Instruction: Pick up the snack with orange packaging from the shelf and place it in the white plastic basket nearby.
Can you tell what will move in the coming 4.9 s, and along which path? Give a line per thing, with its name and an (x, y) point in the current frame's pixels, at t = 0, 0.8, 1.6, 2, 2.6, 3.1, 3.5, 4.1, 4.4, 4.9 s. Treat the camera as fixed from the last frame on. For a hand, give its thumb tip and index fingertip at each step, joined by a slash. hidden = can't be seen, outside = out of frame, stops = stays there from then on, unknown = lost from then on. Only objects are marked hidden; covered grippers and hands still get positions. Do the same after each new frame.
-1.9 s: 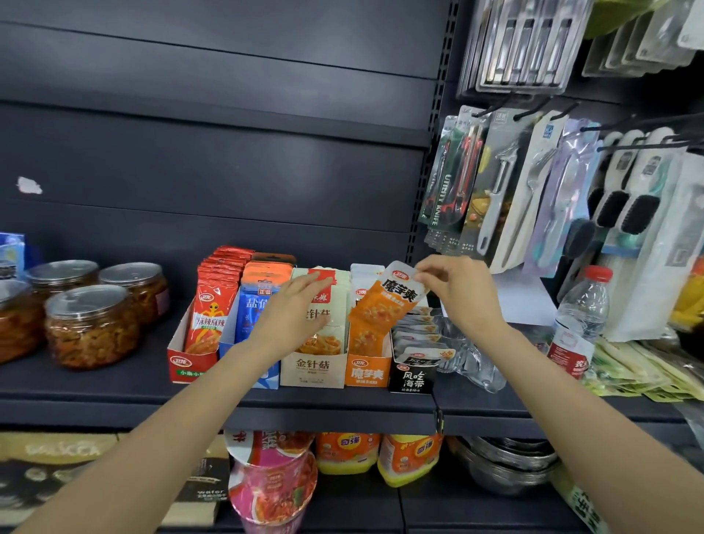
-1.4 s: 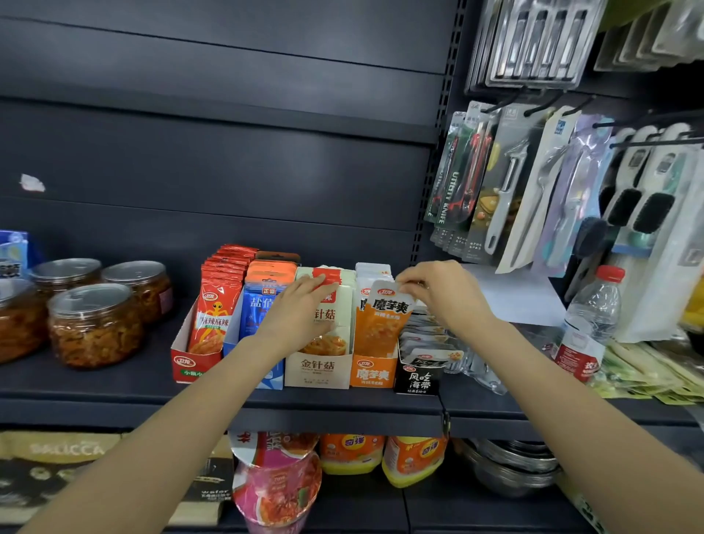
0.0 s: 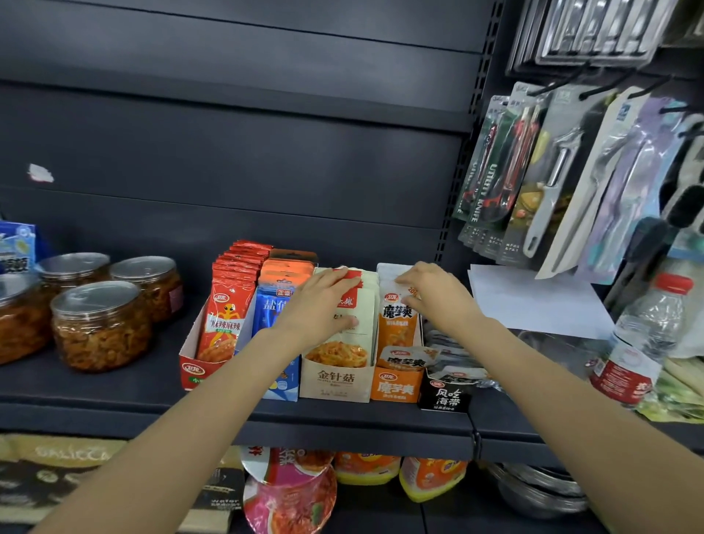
orange konjac snack packet: (397, 319) (415, 298) (439, 285) (425, 274) (429, 273) (430, 313) (409, 321) (410, 316) (406, 333) (409, 347)
left hand: (357, 315)/(357, 268) (364, 293)/(364, 265) (366, 282)/(372, 281) (365, 293)/(363, 252) (366, 295)/(372, 263) (372, 302)/(370, 268) (361, 313)/(365, 283) (361, 325)/(363, 288) stops
right hand: (403, 293)/(395, 274) (443, 253)/(438, 252) (489, 272)/(493, 266) (493, 280)/(473, 258) (498, 290)/(479, 258) (458, 276)/(451, 277) (411, 290)/(401, 286) (421, 277)/(413, 272) (409, 316)/(401, 309) (405, 335)/(399, 337)

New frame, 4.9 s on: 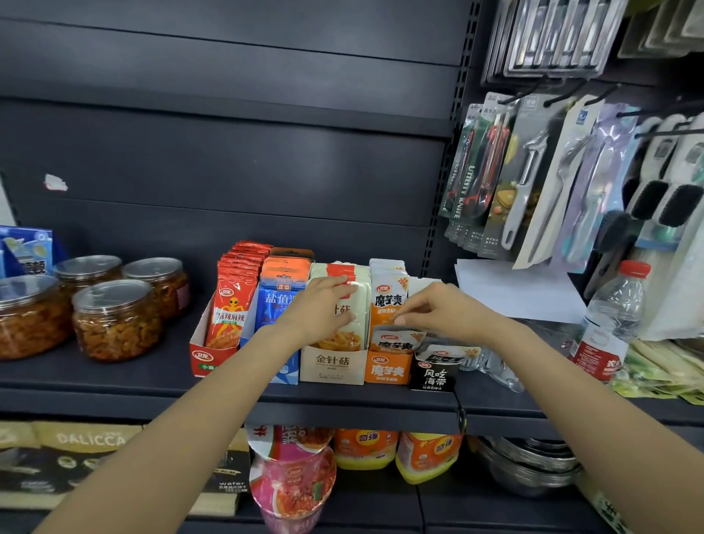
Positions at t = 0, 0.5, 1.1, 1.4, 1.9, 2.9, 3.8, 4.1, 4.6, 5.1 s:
orange konjac snack packet: hidden (388, 303) (390, 297) (405, 262) (413, 256) (408, 278) (400, 308) (398, 320) (397, 308) (398, 314)
left hand: (353, 311)/(356, 278) (348, 302)/(354, 265) (348, 300)/(353, 263) (367, 266)/(365, 262) (368, 271)/(370, 262) (363, 281)/(366, 276) (362, 306)/(360, 277) (356, 304)/(360, 277) (385, 331)/(387, 329) (378, 332)/(385, 327)
right hand: (393, 318)/(388, 321) (393, 279)/(386, 266) (395, 259)/(394, 261) (439, 226)/(437, 230) (467, 242)/(456, 236) (460, 264)/(456, 259) (408, 285)/(400, 285) (406, 305)/(393, 302) (414, 282)/(402, 281) (408, 295)/(396, 291)

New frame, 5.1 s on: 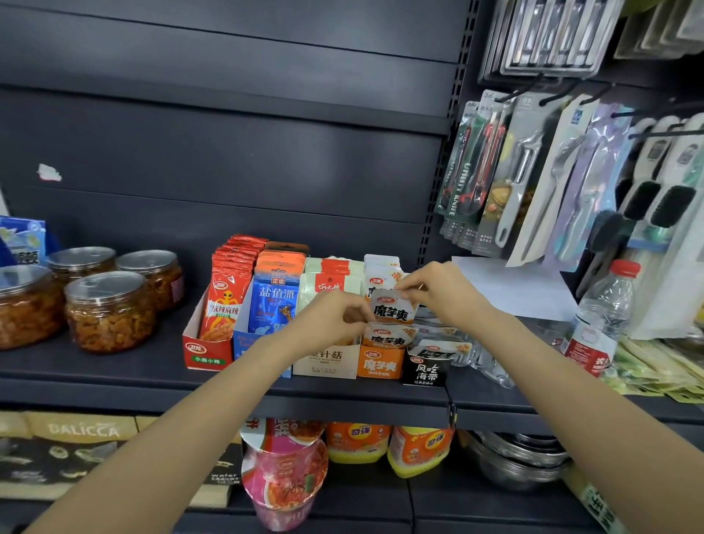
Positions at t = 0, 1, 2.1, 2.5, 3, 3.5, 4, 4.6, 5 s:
orange konjac snack packet: hidden (380, 297) (388, 290) (414, 265) (411, 266) (403, 258) (399, 266) (408, 271) (403, 297)
left hand: (371, 326)/(378, 322) (366, 299)/(368, 291) (357, 281)/(356, 261) (375, 274)/(364, 275) (353, 260)/(362, 272) (353, 274)/(348, 246) (351, 280)/(346, 239) (354, 273)/(353, 268) (349, 302)/(349, 269)
right hand: (401, 290)/(390, 286) (402, 283)/(397, 280) (405, 250)/(399, 251) (450, 236)/(443, 239) (455, 244)/(455, 244) (464, 260)/(445, 245) (444, 271)/(443, 244) (453, 260)/(445, 259) (422, 269)/(413, 261)

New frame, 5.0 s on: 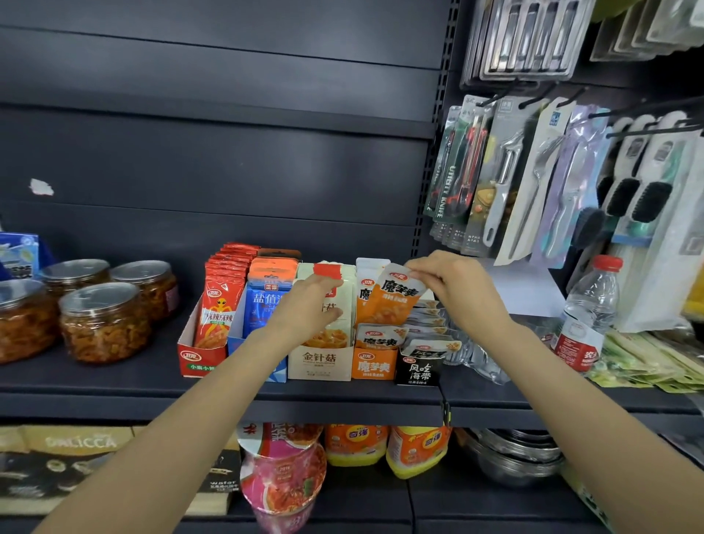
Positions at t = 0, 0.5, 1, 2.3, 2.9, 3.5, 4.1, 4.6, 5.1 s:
orange konjac snack packet: (392, 298) (381, 311) (380, 325) hidden hidden hidden hidden hidden hidden
orange konjac snack packet: hidden hidden (370, 297) (400, 263) (401, 259) (384, 273) (390, 274) (392, 301) (387, 307)
left hand: (341, 306)/(340, 273) (338, 308)/(338, 276) (338, 303)/(336, 272) (358, 273)/(358, 271) (350, 269)/(356, 256) (339, 285)/(341, 243) (343, 274)/(351, 272) (369, 299)/(372, 285) (366, 304)/(371, 296)
right hand: (409, 270)/(401, 263) (383, 296)/(377, 295) (376, 314)/(373, 318) (430, 236)/(426, 235) (456, 264)/(442, 248) (424, 294)/(423, 250) (434, 272)/(427, 265) (415, 276)/(407, 269) (391, 286)/(378, 283)

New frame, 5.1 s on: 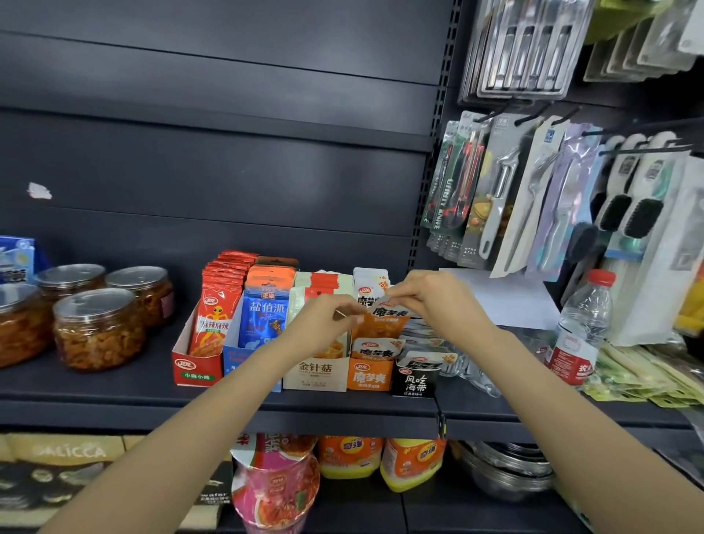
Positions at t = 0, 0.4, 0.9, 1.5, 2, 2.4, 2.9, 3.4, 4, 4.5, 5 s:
orange konjac snack packet: (384, 318) (376, 323) (378, 335) hidden hidden hidden hidden hidden hidden hidden hidden
orange konjac snack packet: hidden hidden (367, 305) (369, 312) (380, 302) (401, 275) (415, 296) (394, 277) (398, 279) (393, 283) (391, 309)
left hand: (363, 315)/(368, 306) (335, 334)/(343, 293) (331, 316)/(339, 282) (336, 314)/(335, 268) (344, 304)/(342, 261) (351, 272)/(349, 285) (347, 274)/(367, 299) (347, 279)/(353, 288) (353, 283)/(350, 255) (344, 290)/(343, 281) (333, 317)/(336, 278)
right hand: (388, 297)/(375, 293) (372, 312)/(365, 314) (368, 325)/(366, 330) (374, 286)/(374, 281) (395, 264)/(394, 268) (446, 251)/(448, 260) (452, 260)/(451, 264) (445, 257)/(445, 253) (441, 285)/(440, 258) (443, 285)/(427, 267) (411, 285)/(415, 277)

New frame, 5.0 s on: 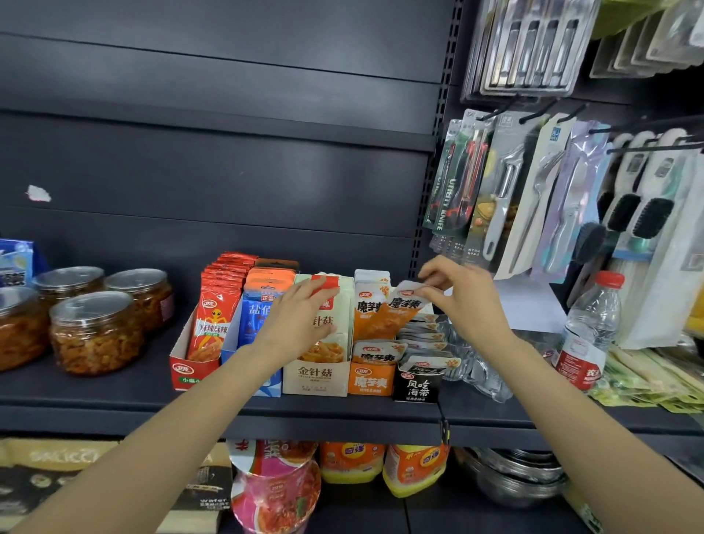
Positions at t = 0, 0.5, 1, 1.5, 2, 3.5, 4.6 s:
orange konjac snack packet: (393, 313) (375, 329) hidden hidden hidden hidden hidden
orange konjac snack packet: hidden (367, 306) (367, 306) (368, 313) (379, 296) (413, 277) (312, 234)
left hand: (333, 320)/(336, 281) (331, 325)/(336, 285) (333, 316)/(337, 277) (334, 314)/(336, 273) (340, 315)/(341, 275) (358, 289)/(357, 286) (256, 255)/(259, 252)
right hand: (413, 288)/(417, 279) (380, 314)/(373, 316) (376, 294)/(370, 289) (373, 296)/(365, 289) (389, 268)/(384, 270) (457, 248)/(455, 249) (349, 239)/(347, 239)

